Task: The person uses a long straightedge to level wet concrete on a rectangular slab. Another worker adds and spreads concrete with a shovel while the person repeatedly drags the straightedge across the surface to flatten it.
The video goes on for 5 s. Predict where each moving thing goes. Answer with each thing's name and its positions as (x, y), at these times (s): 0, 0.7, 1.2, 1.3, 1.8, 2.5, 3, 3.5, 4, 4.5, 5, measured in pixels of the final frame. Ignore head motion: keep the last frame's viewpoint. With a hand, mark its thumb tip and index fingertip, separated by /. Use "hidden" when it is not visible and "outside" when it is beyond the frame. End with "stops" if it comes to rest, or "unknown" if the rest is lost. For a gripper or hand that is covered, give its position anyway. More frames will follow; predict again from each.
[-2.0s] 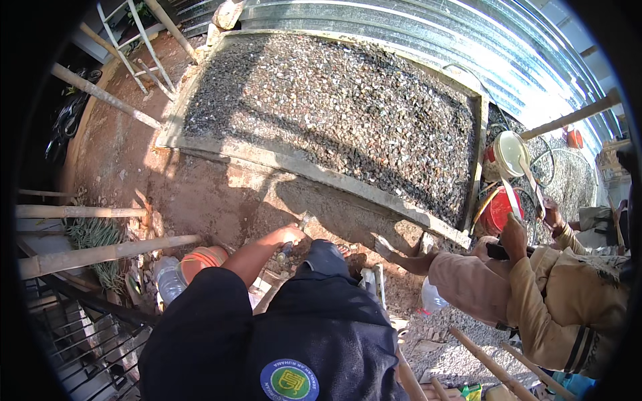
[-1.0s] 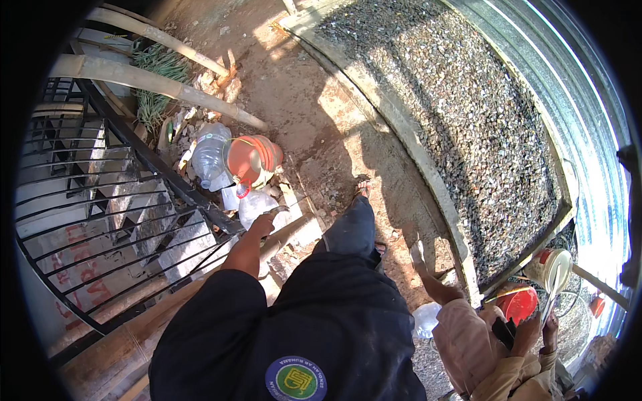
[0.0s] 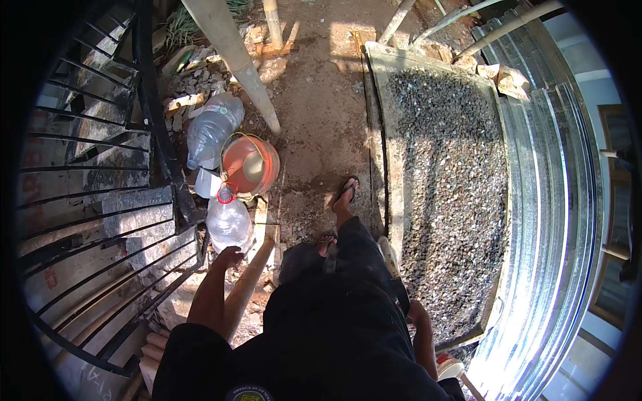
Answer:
hoe with white and yellow handle: (394, 271) (383, 106) (361, 54) (370, 46) (431, 42) (444, 58) (417, 68) (403, 61) (420, 73) (406, 58) (438, 55)
left hand: (245, 255)/(243, 250) (335, 98)/(335, 105) (343, 54)/(349, 68) (354, 46)/(359, 61) (431, 41)/(425, 53) (451, 63)/(443, 65) (422, 77)/(420, 74) (410, 72)/(408, 70) (428, 86)/(426, 84) (410, 73)/(405, 71) (447, 66)/(444, 66)
right hand: (400, 306)/(402, 309) (404, 141)/(410, 137) (398, 50)/(405, 50) (404, 44)/(414, 48) (434, 53)/(448, 68) (403, 41)/(406, 52) (392, 45)/(388, 53) (377, 36)/(372, 48) (390, 47)/(388, 54) (387, 23)/(379, 36) (403, 33)/(404, 43)

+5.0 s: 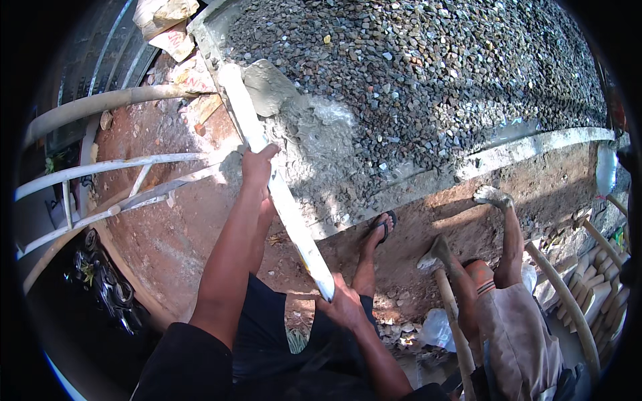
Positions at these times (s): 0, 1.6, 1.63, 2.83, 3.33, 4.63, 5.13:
hoe with white and yellow handle: (278, 187) (329, 249) (325, 255) (335, 255) (356, 178) (374, 217) (358, 137)
left hand: (276, 146)/(274, 147) (338, 209)/(334, 212) (333, 214)/(330, 215) (342, 219)/(330, 215) (364, 144)/(353, 141) (387, 186)/(378, 182) (363, 98)/(354, 101)
right hand: (320, 299)/(327, 275) (328, 358)/(349, 340) (328, 366)/(348, 345) (360, 365)/(370, 340) (351, 266)/(359, 257) (344, 324)/(359, 311) (363, 252)/(375, 237)

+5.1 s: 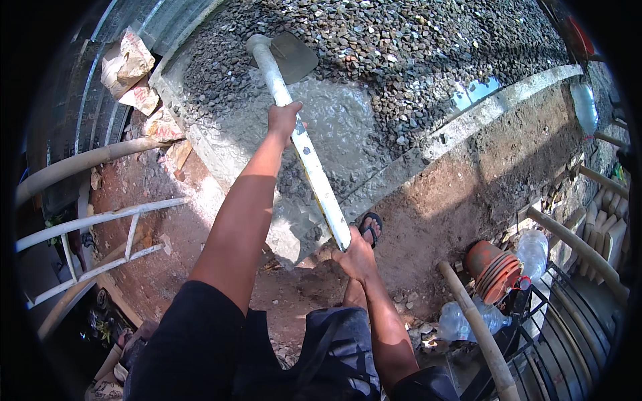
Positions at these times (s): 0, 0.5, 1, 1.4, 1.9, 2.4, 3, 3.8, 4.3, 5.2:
hoe with white and yellow handle: (302, 143) (331, 218) (369, 164) (360, 205) (289, 180) (331, 216) (243, 223) (325, 273) (353, 229) (341, 240)
left hand: (300, 106)/(294, 112) (334, 183)/(326, 185) (384, 135)/(368, 127) (377, 181)/(361, 169) (303, 143)/(294, 143) (338, 174)/(330, 176) (235, 178)/(236, 180) (327, 232)/(315, 230) (356, 191)/(345, 189) (338, 215)/(330, 219)
right hand: (335, 255)/(346, 238) (341, 322)/(356, 305) (350, 295)/(360, 282) (317, 303)/(324, 296) (309, 309)/(319, 291) (329, 312)/(339, 302) (306, 334)/(314, 308) (361, 381)/(373, 358) (345, 326)/(352, 319) (382, 327)/(393, 312)

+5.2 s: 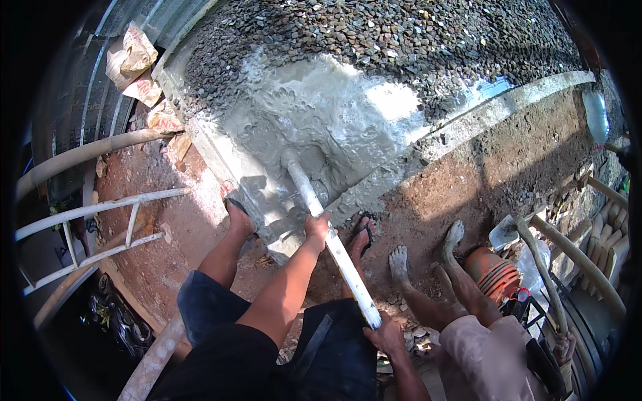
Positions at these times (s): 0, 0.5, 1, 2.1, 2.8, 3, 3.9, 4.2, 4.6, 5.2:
hoe with white and yellow handle: (331, 239) (236, 174) (249, 176) (286, 173) (187, 124) (224, 143) (180, 138) (218, 139) (258, 169) (305, 206)
left hand: (330, 213)/(322, 216) (228, 144)/(227, 147) (247, 150)/(244, 153) (285, 145)/(276, 148) (183, 94)/(180, 100) (221, 113)/(217, 120) (176, 114)/(170, 115) (215, 110)/(212, 116) (262, 143)/(259, 146) (314, 192)/(298, 183)
right hand: (366, 330)/(379, 316) (306, 264)/(313, 245) (286, 256)/(295, 243) (315, 268)/(325, 255) (242, 211)/(251, 195) (250, 214)/(260, 203) (244, 225)/(249, 208) (238, 198)/(248, 189) (283, 253)/(298, 242) (336, 331)/(352, 314)

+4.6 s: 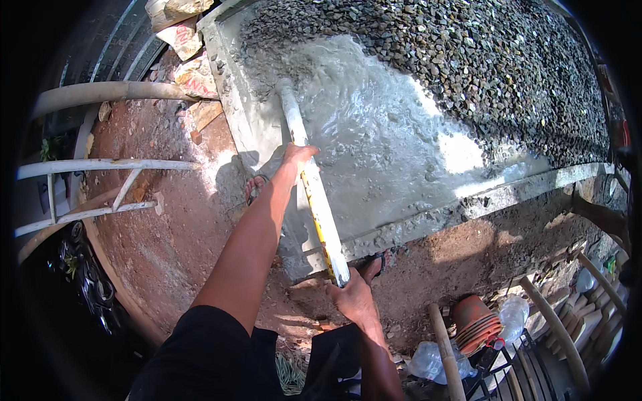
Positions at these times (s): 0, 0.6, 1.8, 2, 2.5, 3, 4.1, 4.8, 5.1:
hoe with white and yellow handle: (312, 182) (366, 244) (302, 195) (318, 230) (333, 312) (307, 226) (333, 265) (316, 237) (325, 131)
left hand: (317, 150)/(311, 151) (389, 238)/(369, 220) (308, 161)/(300, 162) (325, 201)/(319, 201) (353, 310)/(340, 304) (321, 199)/(315, 197) (339, 246)/(329, 239) (327, 222)/(318, 217) (337, 95)/(326, 99)
right hand: (330, 287)/(342, 275) (360, 366)/(374, 350) (312, 298)/(319, 289) (333, 333)/(341, 322) outside/(392, 386) (293, 338)/(311, 321) (363, 360)/(368, 343) (325, 336)/(337, 323) (339, 248)/(351, 233)

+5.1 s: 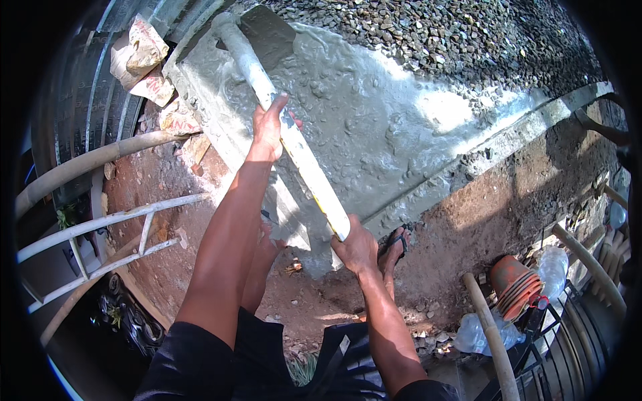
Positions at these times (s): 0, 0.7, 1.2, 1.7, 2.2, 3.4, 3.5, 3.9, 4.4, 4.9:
hoe with white and yellow handle: (289, 132) (362, 195) (315, 72) (341, 173) (437, 122) (478, 120) (482, 125) (432, 172) (420, 188) (356, 231)
left hand: (288, 96)/(283, 102) (372, 176)/(358, 169) (322, 35)/(312, 39) (352, 147)/(343, 144) (477, 118)/(456, 104) (504, 117)/(490, 107) (517, 110)/(503, 100) (450, 166)/(437, 157) (387, 250)/(382, 239) (313, 324)/(309, 311)
right hand: (337, 238)/(348, 221) (350, 299)/(361, 290) (333, 202)/(346, 189) (339, 282)/(350, 272) (385, 264)/(399, 254) (387, 230)/(403, 225) (403, 214)/(417, 210) (345, 253)/(352, 246) (434, 142)/(470, 146) (365, 194)/(408, 182)

